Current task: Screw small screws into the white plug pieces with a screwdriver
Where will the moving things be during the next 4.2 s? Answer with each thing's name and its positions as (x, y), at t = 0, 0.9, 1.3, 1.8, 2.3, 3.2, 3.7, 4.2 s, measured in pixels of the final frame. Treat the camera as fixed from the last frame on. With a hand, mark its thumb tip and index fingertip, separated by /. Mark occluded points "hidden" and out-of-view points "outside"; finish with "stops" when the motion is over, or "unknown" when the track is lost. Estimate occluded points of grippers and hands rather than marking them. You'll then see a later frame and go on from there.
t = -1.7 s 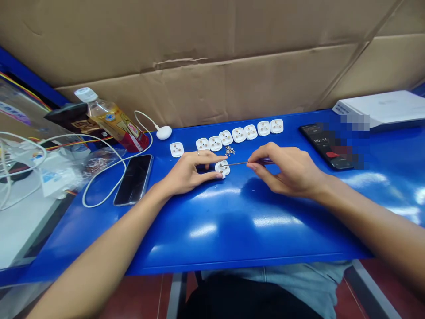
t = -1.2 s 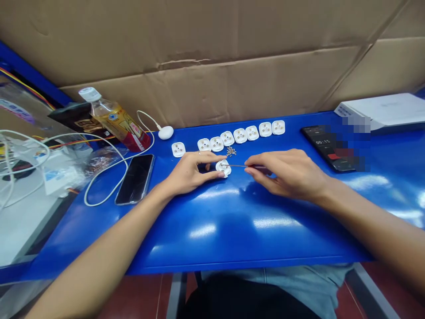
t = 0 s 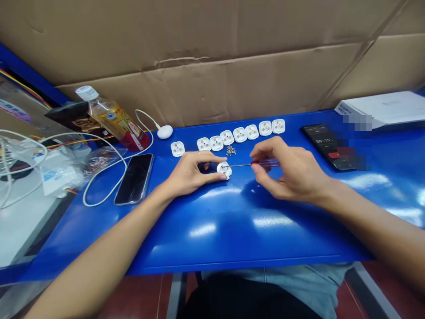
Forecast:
left hand: (228, 178)/(228, 161) (231, 178)/(222, 166) (231, 182)/(226, 167) stops
right hand: (255, 166)/(251, 160) (253, 163)/(253, 157) (255, 158)/(258, 153) (255, 161)/(255, 155) (254, 163)/(255, 157) (255, 164)/(254, 159) stops

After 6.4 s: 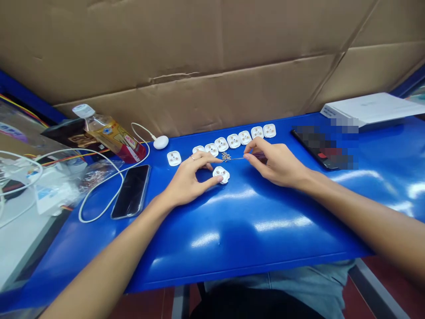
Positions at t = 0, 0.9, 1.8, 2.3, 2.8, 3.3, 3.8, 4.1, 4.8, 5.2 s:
screwdriver with translucent red handle: (246, 157) (246, 165) (246, 171) (249, 169) (248, 174) (247, 174) stops
left hand: (223, 178)/(223, 163) (220, 168)/(220, 165) (223, 175)/(221, 172) (225, 184)/(225, 162) (227, 184)/(225, 167) (226, 184)/(224, 167) (227, 184)/(224, 167) stops
right hand: (246, 158)/(245, 155) (247, 167)/(246, 167) (246, 173)/(247, 173) (251, 169)/(253, 170) (250, 174)/(249, 173) (248, 172)/(248, 172) (248, 173)/(247, 171) (248, 176)/(246, 171) (253, 187)/(247, 194) (244, 177)/(246, 174)

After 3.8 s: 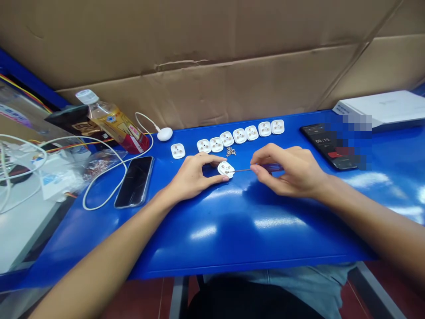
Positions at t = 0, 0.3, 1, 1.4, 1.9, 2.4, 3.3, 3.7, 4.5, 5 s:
right hand: (255, 168)/(253, 166) (255, 171)/(252, 167) (259, 183)/(253, 190) (250, 173)/(253, 170) (254, 165)/(253, 159) (254, 165)/(255, 160) (256, 164)/(254, 155) (253, 166)/(253, 157) (252, 167)/(251, 153) (251, 163)/(252, 157)

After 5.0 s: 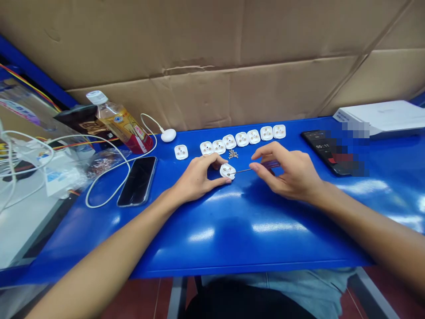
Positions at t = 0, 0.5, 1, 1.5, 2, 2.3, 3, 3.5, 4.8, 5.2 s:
screwdriver with translucent red handle: (254, 168) (252, 169) (255, 161) (256, 153) (257, 157) (255, 162) (257, 162) stops
left hand: (233, 182)/(227, 167) (233, 182)/(227, 168) (232, 180)/(229, 165) (232, 179)/(234, 157) (231, 166)/(229, 159) (231, 166)/(230, 162) (227, 162)/(228, 163) (228, 164)/(228, 164) (229, 165)/(234, 163) (233, 180)/(230, 158)
right hand: (253, 166)/(255, 160) (252, 173)/(254, 172) (251, 156)/(263, 161) (255, 152)/(263, 155) (255, 156)/(262, 160) (253, 163)/(256, 166) (254, 163)/(257, 166) (256, 162)/(261, 165) (255, 167)/(261, 164) (260, 163)/(265, 166)

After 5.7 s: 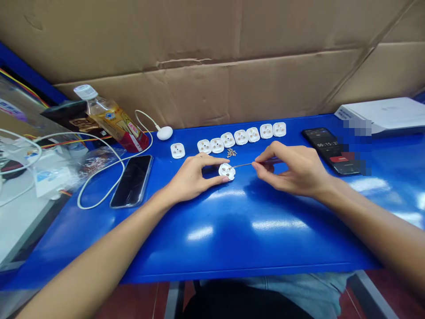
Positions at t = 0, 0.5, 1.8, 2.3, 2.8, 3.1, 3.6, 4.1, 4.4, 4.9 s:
left hand: (232, 179)/(232, 163) (231, 178)/(232, 163) (231, 177)/(231, 162) (229, 176)/(232, 160) (229, 174)/(231, 159) (228, 175)/(232, 158) (228, 177)/(231, 160) (230, 167)/(231, 163) (230, 166)/(229, 163) (232, 170)/(232, 158)
right hand: (258, 165)/(260, 167) (258, 165)/(260, 167) (255, 161)/(259, 157) (252, 159)/(261, 156) (253, 173)/(252, 177) (255, 167)/(250, 170) (258, 165)/(254, 166) (258, 172)/(253, 171) (256, 168)/(257, 166) (259, 169)/(261, 165)

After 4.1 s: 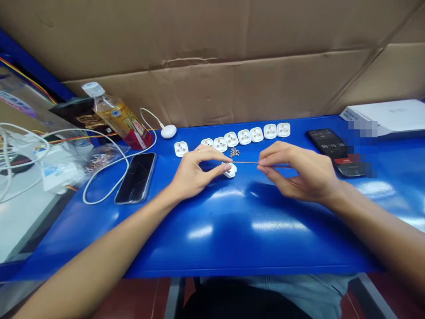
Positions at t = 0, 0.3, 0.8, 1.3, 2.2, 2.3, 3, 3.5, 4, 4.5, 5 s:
left hand: (234, 166)/(234, 162) (233, 165)/(233, 162) (235, 170)/(236, 158) (232, 164)/(230, 161) (234, 180)/(234, 161) stops
right hand: (261, 171)/(257, 170) (260, 168)/(261, 166) (263, 169)/(266, 165) (263, 168)/(267, 163) (263, 166)/(265, 168) (263, 166)/(264, 168) (262, 167)/(261, 170) (261, 167)/(260, 169) (262, 168)/(259, 162) (261, 167)/(260, 161) (260, 162)/(263, 160)

